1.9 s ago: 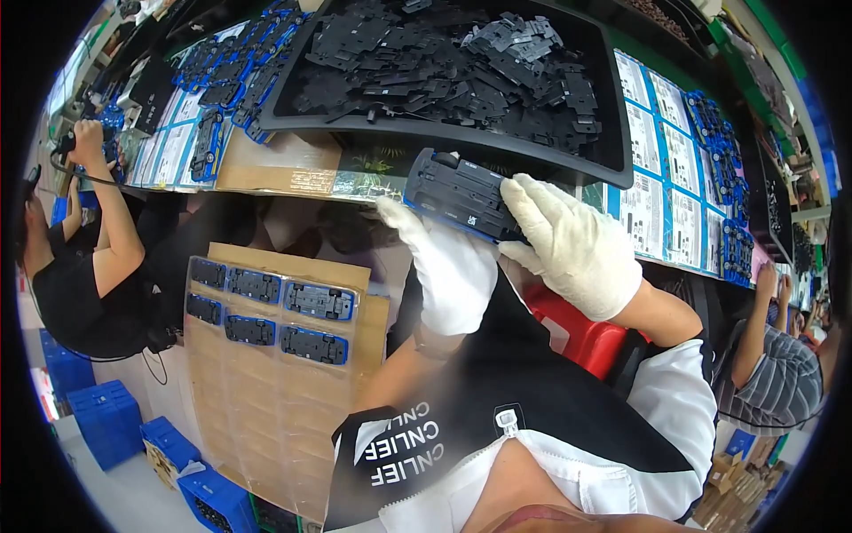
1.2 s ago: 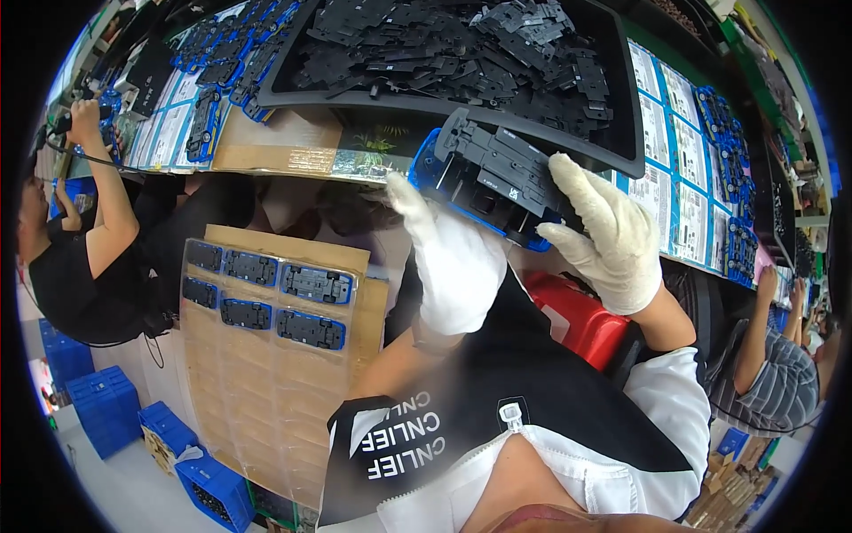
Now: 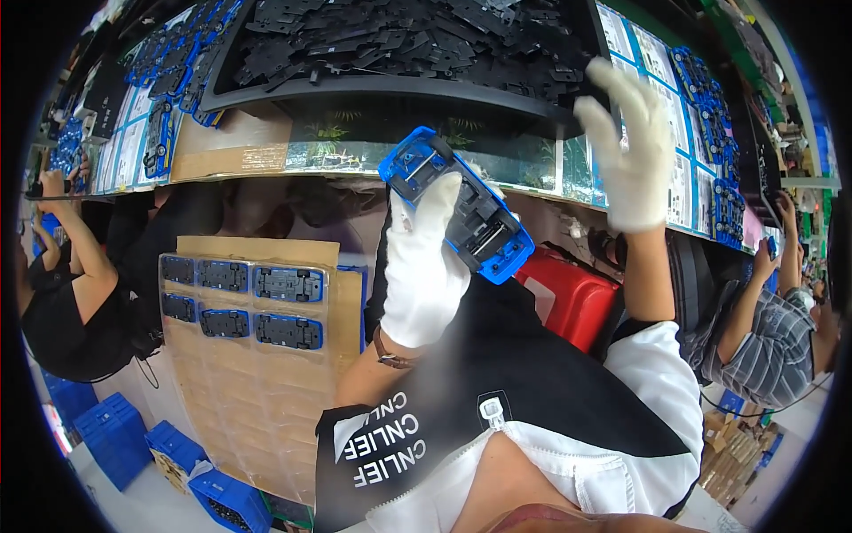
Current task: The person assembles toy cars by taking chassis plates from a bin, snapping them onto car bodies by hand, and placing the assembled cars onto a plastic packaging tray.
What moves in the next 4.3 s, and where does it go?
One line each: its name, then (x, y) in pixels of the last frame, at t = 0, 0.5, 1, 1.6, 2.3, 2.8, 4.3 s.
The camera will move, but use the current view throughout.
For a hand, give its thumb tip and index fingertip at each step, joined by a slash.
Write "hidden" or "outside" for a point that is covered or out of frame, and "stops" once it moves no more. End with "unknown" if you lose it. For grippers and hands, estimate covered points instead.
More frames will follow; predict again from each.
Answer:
blue toy car body: (455, 204) (461, 201) (487, 238) (490, 240) (493, 242) (496, 252) (450, 231)
left hand: (463, 190)/(453, 171) (466, 192)/(434, 160) (491, 239)/(487, 186) (498, 246)/(472, 204) (502, 242)/(461, 199) (515, 250)/(473, 204) (433, 216)/(448, 192)
right hand: (570, 122)/(592, 72) (495, 239)/(511, 177) (492, 211)/(490, 199) (494, 216)/(487, 198) (512, 213)/(489, 194) (493, 209)/(483, 201) (540, 53)/(542, 41)

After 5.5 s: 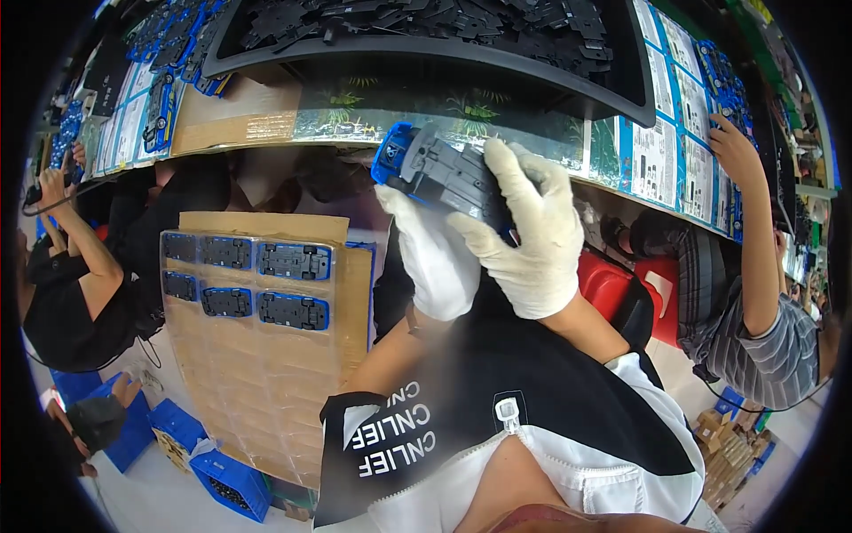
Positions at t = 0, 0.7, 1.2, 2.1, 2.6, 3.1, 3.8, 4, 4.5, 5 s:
blue toy car body: (439, 180) (413, 177) (424, 220) (315, 333) (292, 337) (300, 353) stops
black chassis plate: (455, 176) (416, 174) (424, 220) (315, 333) (291, 336) (300, 353) stops
blue toy car body: hidden hidden hidden hidden hidden (746, 229) (740, 207) (734, 206) (486, 180) (420, 186)
left hand: (384, 196)/(422, 146) (401, 174)/(414, 149) (408, 213)/(398, 186) (313, 342)/(316, 329) (285, 340)/(295, 337) (277, 343)/(291, 351) (592, 294)/(595, 272) (603, 253)/(611, 211) (409, 189)/(457, 135) (462, 190)/(344, 171)
right hand: (455, 225)/(490, 147) (464, 215)/(471, 154) (461, 245)/(457, 206) (472, 309)/(468, 270) (489, 308)/(479, 292) (733, 229)/(753, 240) (732, 211)/(743, 218) (724, 223)/(742, 223) (590, 170)/(613, 99) outside

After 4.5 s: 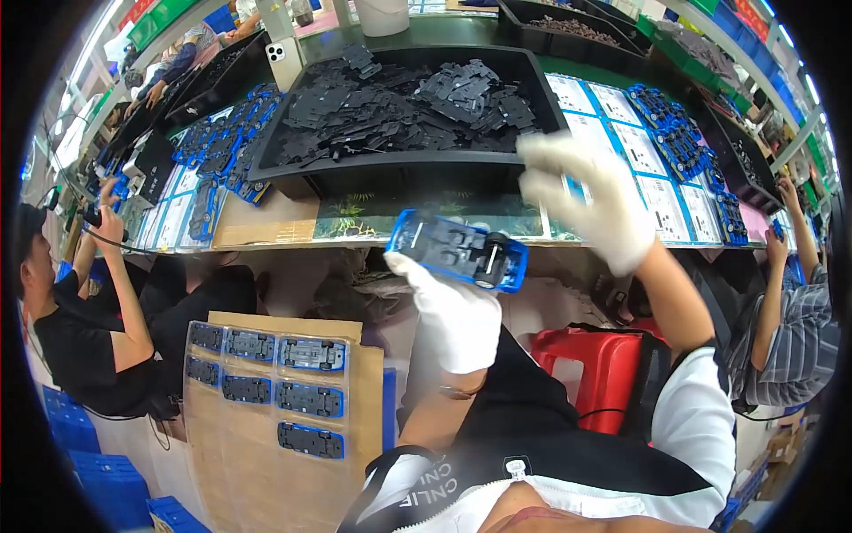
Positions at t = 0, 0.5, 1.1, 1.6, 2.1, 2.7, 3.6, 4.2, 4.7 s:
blue toy car body: (457, 251) (406, 264) (402, 269) (401, 272) (401, 277) (424, 285) (444, 278) (237, 438) (243, 432)
black chassis plate: hidden hidden hidden (453, 70) (400, 271) (427, 287) (446, 278) (236, 438) (244, 432)
left hand: (396, 258)/(432, 224) (439, 262)/(351, 260) (340, 277)/(380, 241) (427, 276)/(345, 271) (360, 302)/(382, 264) (397, 275)/(394, 256) (441, 286)/(417, 265) (232, 412)/(239, 410) (235, 422)/(249, 440)
right hand: (522, 210)/(523, 154) (456, 112)/(469, 103) (476, 108)/(483, 100) (465, 112)/(463, 75) (415, 308)/(400, 264) (450, 309)/(442, 266) (481, 303)/(485, 259) (465, 330)/(452, 317) (541, 285)/(530, 274)

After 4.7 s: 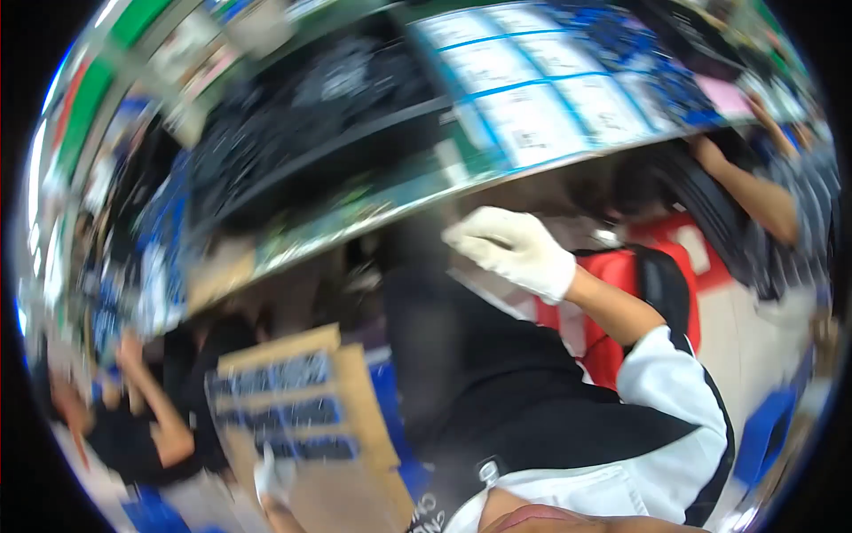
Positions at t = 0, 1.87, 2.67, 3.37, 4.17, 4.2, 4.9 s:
blue toy car body: hidden (358, 238) (352, 248) (338, 256) (344, 260) (343, 260) (383, 254)
black chassis plate: hidden hidden (373, 91) (357, 146) (337, 250) (338, 249) (430, 180)
left hand: (267, 444)/(283, 456) (309, 247)/(336, 222) (353, 255)/(308, 258) (324, 266)/(307, 256) (336, 267)/(302, 261) (323, 272)/(306, 255) (367, 239)/(378, 221)
right hand: (474, 244)/(462, 235) (354, 98)/(355, 86) (408, 82)/(370, 83) (355, 75)/(345, 63) (365, 281)/(334, 237) (366, 281)/(336, 237) (431, 185)/(418, 192)

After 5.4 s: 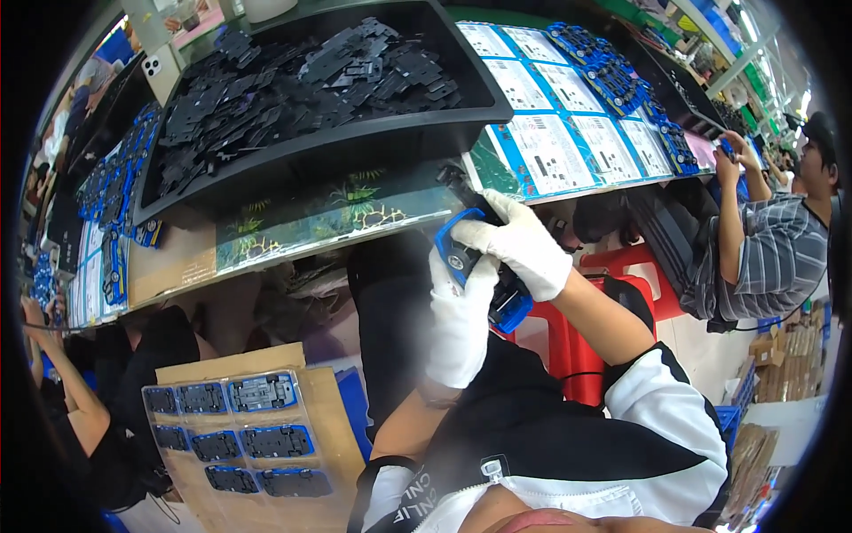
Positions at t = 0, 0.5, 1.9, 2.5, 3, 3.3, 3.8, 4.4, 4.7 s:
blue toy car body: (482, 269) (494, 272) (445, 269) (441, 272) (444, 269) (438, 262) (432, 266) (412, 273) (394, 279)
black chassis plate: (473, 199) (496, 207) (462, 260) (453, 266) (449, 268) (440, 261) (432, 268) (412, 275) (394, 281)
left hand: (489, 256)/(464, 232) (501, 260)/(467, 232) (441, 267)/(417, 235) (410, 272)/(421, 232) (399, 272)/(429, 233) (428, 253)/(421, 228) (415, 242)/(413, 232) (390, 251)/(382, 235) (388, 276)/(370, 255)
right hand: (455, 228)/(451, 208) (473, 236)/(467, 212) (459, 301)/(475, 243) (459, 304)/(462, 255) (451, 297)/(455, 245) (452, 292)/(441, 244) (483, 274)/(478, 234) (457, 301)/(454, 259) (439, 303)/(433, 259)

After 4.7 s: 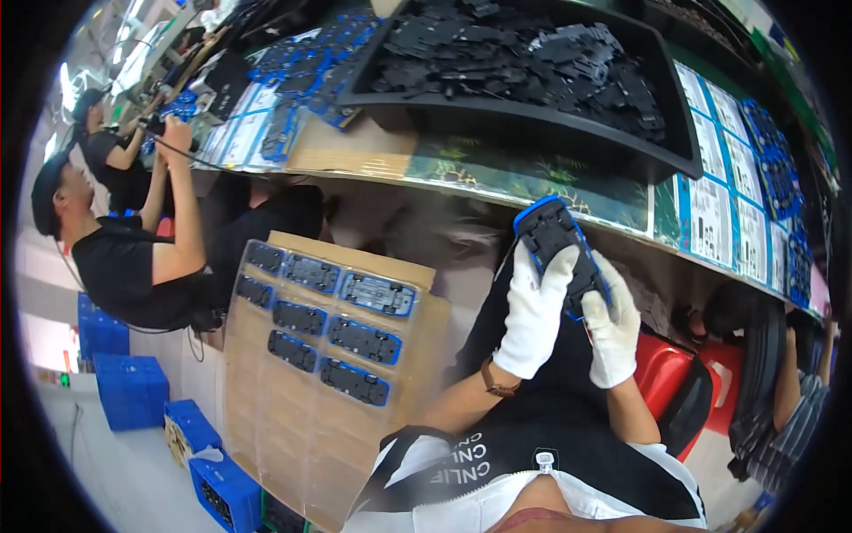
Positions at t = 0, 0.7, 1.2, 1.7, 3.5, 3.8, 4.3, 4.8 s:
blue toy car body: (563, 257) (269, 103) hidden hidden hidden hidden hidden hidden
black chassis plate: (562, 259) (269, 103) hidden hidden hidden hidden hidden hidden
blue toy car body: hidden hidden (796, 275) (794, 273) (529, 177) (531, 174) (511, 190) (514, 181)
left hand: (564, 252)/(553, 228) (264, 115)/(265, 108) (266, 73)/(271, 69) (390, 127)/(392, 103) (460, 163)/(518, 134) (454, 164)/(517, 144) (492, 182)/(480, 170) (441, 169)/(494, 148)
right hand: (590, 294)/(595, 258) (696, 271)/(695, 259) (781, 290)/(801, 304) (784, 277)/(802, 291) (611, 100)/(603, 83) (555, 110)/(533, 93) (604, 82)/(595, 64) (600, 83)/(575, 49)

